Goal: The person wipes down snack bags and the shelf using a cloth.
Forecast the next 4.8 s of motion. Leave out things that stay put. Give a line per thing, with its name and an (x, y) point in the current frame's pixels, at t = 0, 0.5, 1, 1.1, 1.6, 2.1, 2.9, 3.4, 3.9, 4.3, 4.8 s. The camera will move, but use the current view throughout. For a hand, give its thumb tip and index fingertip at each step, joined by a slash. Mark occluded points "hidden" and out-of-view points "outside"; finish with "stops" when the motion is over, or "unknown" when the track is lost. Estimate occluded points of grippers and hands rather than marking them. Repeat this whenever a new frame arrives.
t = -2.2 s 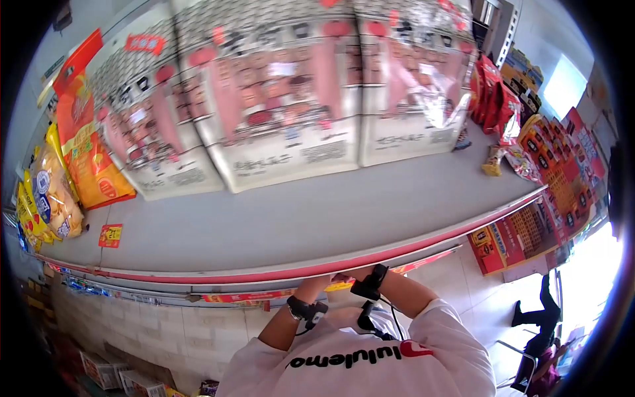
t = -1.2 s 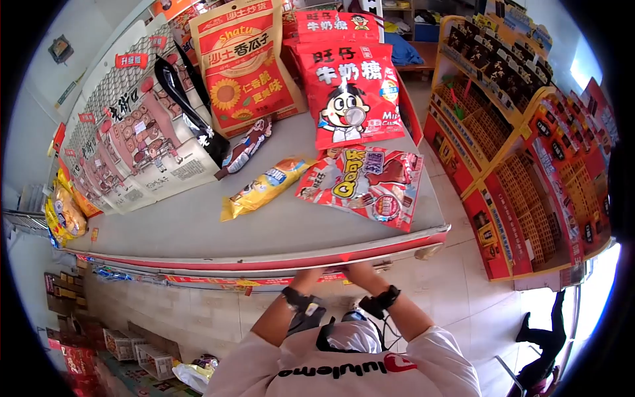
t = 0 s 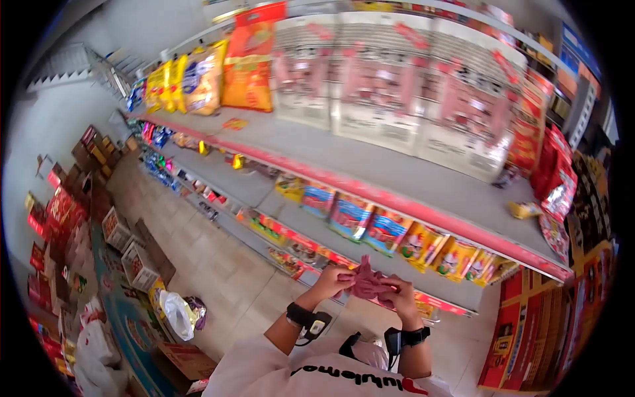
pink cloth: (369, 283) (224, 287) (198, 249) (196, 230) (241, 185) (228, 180) (217, 174) (221, 176) (226, 182) (239, 184) (224, 177)
left hand: (352, 280)/(353, 272) (218, 290)/(223, 286) (190, 253)/(193, 249) (190, 235)/(193, 230) (246, 195)/(249, 186) (229, 185)/(230, 182) (211, 181)/(214, 177) (215, 184)/(219, 180) (218, 187)/(221, 186) (233, 197)/(236, 194) (214, 183)/(218, 180)
right hand: (381, 295)/(378, 282) (224, 291)/(228, 276) (201, 249)/(203, 241) (201, 231)/(202, 221) (251, 192)/(252, 179) (229, 193)/(233, 180) (220, 184)/(221, 176) (223, 187)/(224, 183) (230, 194)/(233, 192) (241, 188)/(246, 191) (221, 183)/(235, 180)

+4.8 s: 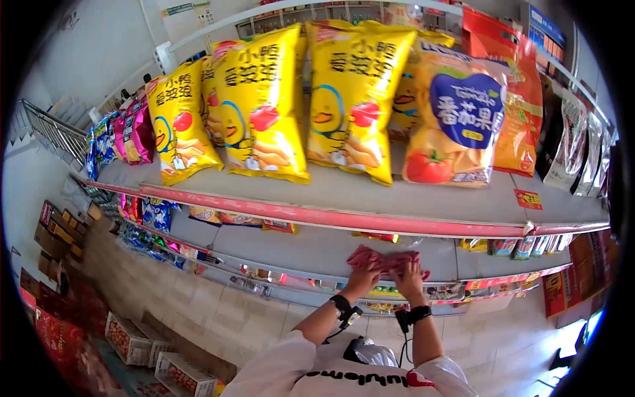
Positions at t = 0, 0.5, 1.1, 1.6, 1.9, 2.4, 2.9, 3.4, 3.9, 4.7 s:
pink cloth: (387, 262) (273, 250) (309, 257) (326, 255) (396, 274) (426, 286) (410, 275) (360, 280) (338, 258) (316, 258)
yellow snack bag with red label: (376, 237) (376, 237) (376, 237) (376, 237) (370, 246) (360, 261) (348, 277) (341, 271) (327, 270) (332, 267)
left hand: (379, 278)/(380, 270) (267, 258)/(268, 253) (300, 273)/(305, 266) (306, 259)/(319, 261) (353, 232)/(354, 225) (356, 216)/(353, 208) (338, 254)/(341, 256) (339, 280)/(331, 251) (298, 269)/(290, 260) (316, 274)/(313, 268)
right hand: (389, 273)/(407, 260) (281, 268)/(289, 255) (309, 264)/(325, 254) (315, 266)/(330, 246) (390, 278)/(403, 262) (426, 292)/(434, 276) (402, 282)/(416, 266) (356, 287)/(365, 266) (336, 271)/(334, 243) (313, 274)/(305, 264)

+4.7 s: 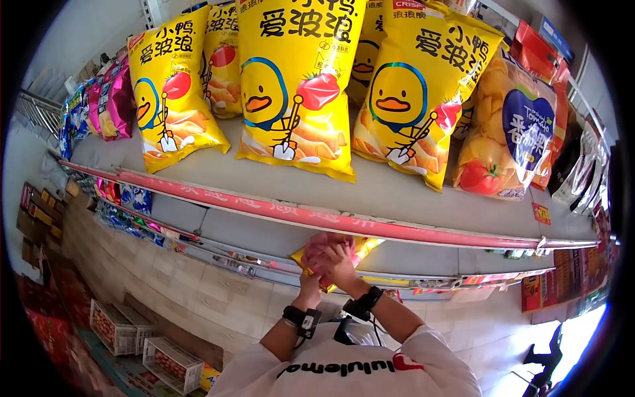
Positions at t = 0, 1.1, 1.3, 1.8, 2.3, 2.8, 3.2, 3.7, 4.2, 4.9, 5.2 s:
pink cloth: (326, 252) (351, 250) (336, 261) (345, 264) (395, 255) (391, 251) (384, 248) (366, 263) (344, 266) (352, 260) (396, 251)
yellow snack bag with red label: (337, 258) (334, 258) (343, 255) (394, 259) (374, 266) (382, 264) (376, 257) (367, 259) (383, 261) (379, 260) (363, 261)
left hand: (323, 267)/(318, 259) (322, 265)/(317, 257) (320, 265)/(319, 256) (323, 267)/(334, 266) (332, 268)/(339, 264) (326, 267)/(333, 266) (301, 284)/(292, 264) (339, 270)/(340, 240) (334, 272)/(336, 262) stops
right hand: (323, 269)/(314, 258) (346, 253)/(344, 250) (334, 272)/(331, 269) (347, 281)/(344, 276) (382, 264)/(381, 261) (389, 249)/(386, 245) (381, 245)/(384, 235) (364, 269)/(369, 255) (339, 282)/(333, 271) (347, 274)/(343, 270) (393, 254)/(394, 244)

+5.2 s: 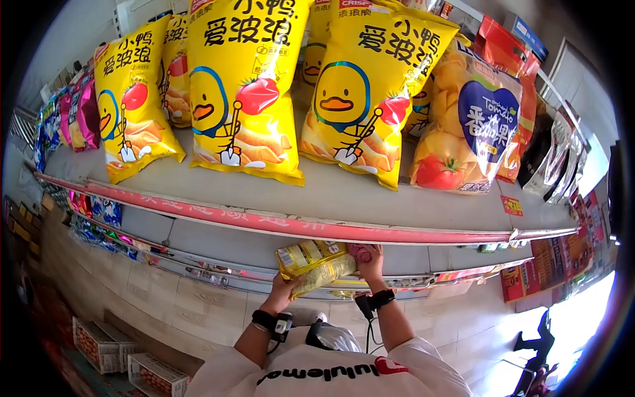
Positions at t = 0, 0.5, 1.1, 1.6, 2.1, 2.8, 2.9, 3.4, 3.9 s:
pink cloth: (362, 253) (365, 255) (314, 263) (361, 252) (363, 253) (358, 255) (359, 254) (385, 253) (329, 258)
yellow snack bag with red label: (319, 264) (319, 262) (337, 253) (325, 259) (321, 258) (315, 263) (316, 264) (328, 255) (333, 261)
left hand: (302, 276)/(301, 270) (294, 249)/(297, 247) (315, 270)/(308, 258) (310, 268)/(307, 256) (305, 268)/(299, 260) (278, 256)/(274, 245) (281, 274)/(279, 250) (305, 269)/(301, 251) (303, 270)/(300, 262)
right hand: (359, 256)/(359, 246) (364, 260)/(363, 249) (315, 280)/(308, 273) (360, 237)/(359, 237) (371, 241)/(369, 237) (358, 258)/(357, 245) (357, 257)/(357, 244) (380, 249)/(380, 249) (326, 268)/(325, 259)

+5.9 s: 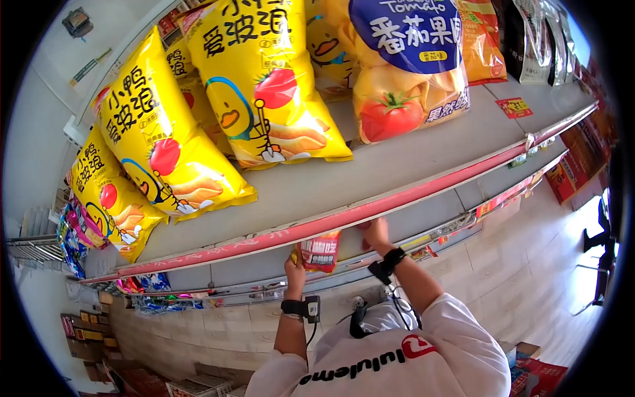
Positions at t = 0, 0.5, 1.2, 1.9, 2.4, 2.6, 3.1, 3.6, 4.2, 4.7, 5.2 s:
pink cloth: (366, 233) (391, 237) (433, 232) (430, 232) (434, 240) (425, 252) (366, 289) (360, 290) (319, 243) (295, 260) (311, 251)
yellow snack bag with red label: (319, 250) (334, 239) hidden hidden hidden hidden (351, 208) (351, 208) hidden hidden hidden
yellow snack bag with red label: hidden hidden hidden hidden hidden hidden (303, 240) (297, 259) (301, 260) (302, 259) (296, 261)
left hand: (299, 251)/(301, 252) (310, 233)/(316, 229) (332, 214)/(335, 211) (317, 224)/(319, 223) (295, 185)/(294, 185) (295, 195)/(294, 194) (295, 235)/(291, 220) (295, 273)/(288, 250) (309, 277)/(295, 249) (302, 276)/(284, 252) (302, 275)/(285, 254)
right hand: (357, 231)/(356, 224) (396, 243)/(392, 229) (438, 243)/(433, 226) (437, 241)/(432, 226) (437, 248)/(435, 230) (428, 261)/(429, 240) (366, 302)/(371, 278) (358, 298)/(363, 281) (321, 255)/(313, 242) (287, 272)/(279, 258) (294, 253)/(293, 243)

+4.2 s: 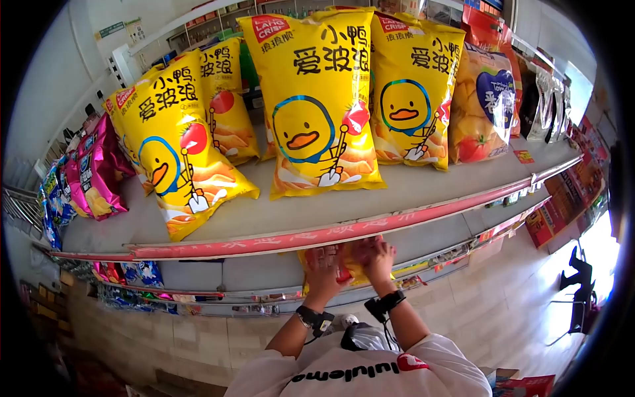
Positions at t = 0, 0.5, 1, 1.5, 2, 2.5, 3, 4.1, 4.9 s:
pink cloth: (367, 249) (347, 263) (359, 256) (372, 242) (378, 251) (347, 267) (310, 263) (335, 258) (292, 273)
left hand: (350, 282)/(341, 254) (342, 282)/(330, 257) (342, 280)/(330, 258) (342, 277)/(328, 256) (345, 279)/(336, 258) (335, 279)/(323, 250) (314, 263)/(309, 243) (346, 259)/(348, 251) (293, 257)/(293, 250)
right hand: (366, 261)/(362, 248) (336, 275)/(332, 260) (340, 257)/(341, 248) (364, 242)/(366, 234) (380, 259)/(378, 252) (356, 259)/(360, 245) (373, 245)/(385, 235) (359, 265)/(363, 250) (354, 288)/(353, 259)

